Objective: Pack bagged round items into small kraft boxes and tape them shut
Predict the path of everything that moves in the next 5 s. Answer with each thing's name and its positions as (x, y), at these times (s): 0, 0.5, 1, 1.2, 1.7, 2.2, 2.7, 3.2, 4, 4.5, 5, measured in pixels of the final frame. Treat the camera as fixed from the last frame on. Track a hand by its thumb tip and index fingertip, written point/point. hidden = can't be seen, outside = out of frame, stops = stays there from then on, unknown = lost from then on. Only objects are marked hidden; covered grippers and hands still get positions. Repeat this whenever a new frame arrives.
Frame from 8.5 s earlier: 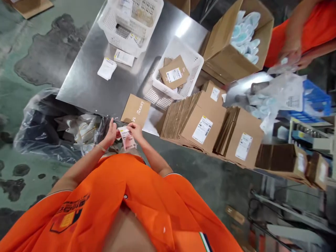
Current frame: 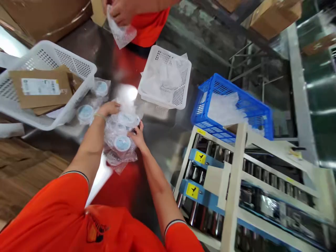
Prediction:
pile of bagged round items: (121, 137) (104, 190) (90, 204) stops
small labelled kraft box: hidden outside outside outside outside outside outside outside (86, 251) (98, 251) (109, 251)
bagged round blue-white item: hidden hidden hidden hidden (109, 187) (109, 187) (109, 187) (109, 187) (114, 180) (116, 239) (116, 237)
left hand: (118, 113)/(119, 108) (72, 224)/(87, 200) unknown
right hand: (124, 132)/(129, 125) (123, 176)/(127, 165) unknown

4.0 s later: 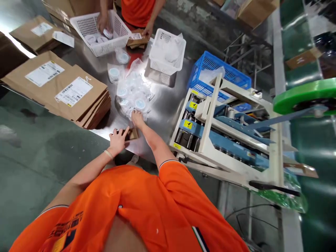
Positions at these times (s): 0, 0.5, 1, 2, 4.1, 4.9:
small labelled kraft box: (129, 134) (134, 137) (139, 140) (141, 135) hidden hidden
small labelled kraft box: (75, 93) (75, 93) (75, 93) (75, 93) (106, 102) (144, 142)
bagged round blue-white item: (138, 112) (143, 135) (142, 138) (139, 133) hidden hidden
left hand: (127, 143)/(128, 128) (144, 142)/(142, 127) (144, 142)/(141, 137) (139, 134)/(137, 129) (91, 104)/(88, 104) unknown
right hand: (131, 116)/(133, 112) (146, 141)/(140, 139) (148, 133)/(148, 135) (143, 136)/(144, 131) (129, 105)/(131, 98) (141, 147)/(138, 143)

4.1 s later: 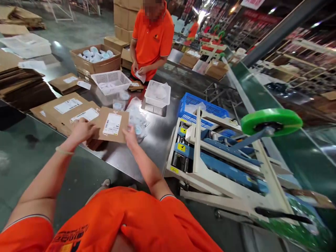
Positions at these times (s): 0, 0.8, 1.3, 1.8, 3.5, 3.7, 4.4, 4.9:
small labelled kraft box: (111, 125) (141, 162) (141, 161) (135, 161) (142, 154) (143, 154) (140, 155) (140, 158)
bagged round blue-white item: (138, 131) (138, 131) (138, 131) (138, 131) hidden (144, 156) (140, 155) hidden
right hand: (128, 128)/(131, 123) (138, 169)/(135, 165) (136, 161)/(135, 165) (132, 169)/(139, 154) (137, 147)/(138, 152) (150, 153)/(149, 154) (144, 159)/(142, 161) (144, 160)/(142, 154)

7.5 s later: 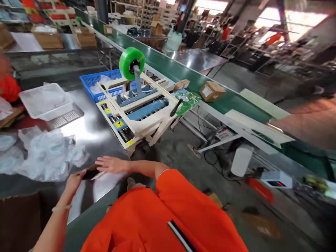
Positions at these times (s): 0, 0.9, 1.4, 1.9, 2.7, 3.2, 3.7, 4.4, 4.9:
small labelled kraft box: (93, 172) (106, 168) (97, 167) (72, 184) (83, 178) (79, 182) (82, 179) stops
bagged round blue-white item: (78, 154) (78, 154) (78, 154) (78, 154) (88, 164) (93, 167) (97, 170) (95, 171) (94, 172)
right hand: (103, 172)/(99, 173) (96, 167)/(97, 165) (102, 174)/(97, 160) (84, 166)/(86, 167) (97, 165)/(90, 169) (81, 184)/(85, 180) unknown

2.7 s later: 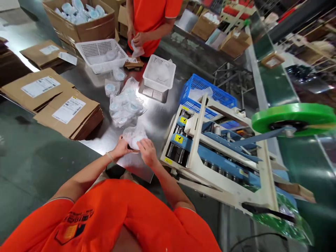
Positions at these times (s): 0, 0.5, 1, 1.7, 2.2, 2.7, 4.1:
small labelled kraft box: (131, 148) (129, 149) (132, 149) (132, 149) (131, 147) (142, 139) hidden
small labelled kraft box: (69, 111) (69, 111) (69, 111) (69, 111) (69, 111) (69, 111) (76, 113)
bagged round blue-white item: (135, 137) (134, 141) (134, 145) (133, 144) (130, 143) hidden hidden
left hand: (134, 151)/(133, 138) (132, 151)/(130, 146) (131, 151)/(130, 143) (129, 148)/(131, 147) unknown
right hand: (140, 146)/(135, 143) (122, 142)/(125, 143) unknown

